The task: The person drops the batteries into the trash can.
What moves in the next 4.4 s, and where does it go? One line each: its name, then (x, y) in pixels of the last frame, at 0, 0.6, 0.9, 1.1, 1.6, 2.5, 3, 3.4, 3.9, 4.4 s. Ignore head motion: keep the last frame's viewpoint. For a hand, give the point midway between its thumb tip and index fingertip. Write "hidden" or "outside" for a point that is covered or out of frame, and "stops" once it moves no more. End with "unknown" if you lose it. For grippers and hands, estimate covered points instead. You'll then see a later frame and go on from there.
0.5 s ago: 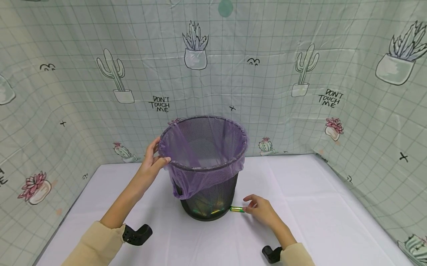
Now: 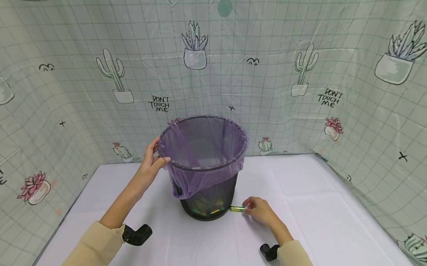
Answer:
green and yellow battery: (238, 209) (237, 211) (237, 211) (238, 211) (239, 208) (251, 172) (261, 148) (242, 140) hidden hidden
right hand: (245, 207) (245, 213) (245, 214) (245, 213) (247, 210) (258, 178) (264, 157) (249, 148) (240, 148) unknown

